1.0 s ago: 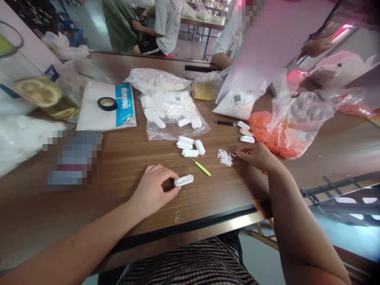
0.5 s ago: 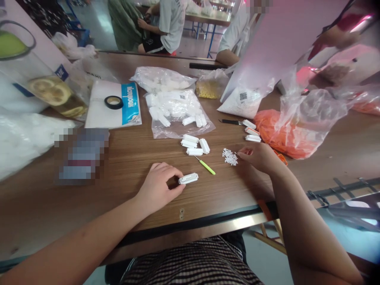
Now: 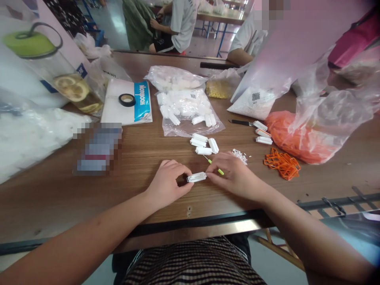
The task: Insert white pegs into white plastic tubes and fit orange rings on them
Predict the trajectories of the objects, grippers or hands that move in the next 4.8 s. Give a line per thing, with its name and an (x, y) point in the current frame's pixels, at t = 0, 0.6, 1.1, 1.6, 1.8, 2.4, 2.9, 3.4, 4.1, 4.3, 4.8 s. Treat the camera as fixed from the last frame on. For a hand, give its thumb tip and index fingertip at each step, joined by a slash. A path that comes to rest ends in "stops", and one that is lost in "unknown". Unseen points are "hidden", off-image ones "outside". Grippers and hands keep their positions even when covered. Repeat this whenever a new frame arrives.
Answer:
right hand: (211, 173)/(212, 176) (204, 174)/(205, 177) (207, 176)/(203, 179) (206, 177)/(204, 181) (205, 178)/(203, 181) (200, 177)/(202, 183) (255, 156)/(255, 157) (252, 157)/(254, 160) (201, 176)/(203, 180) stops

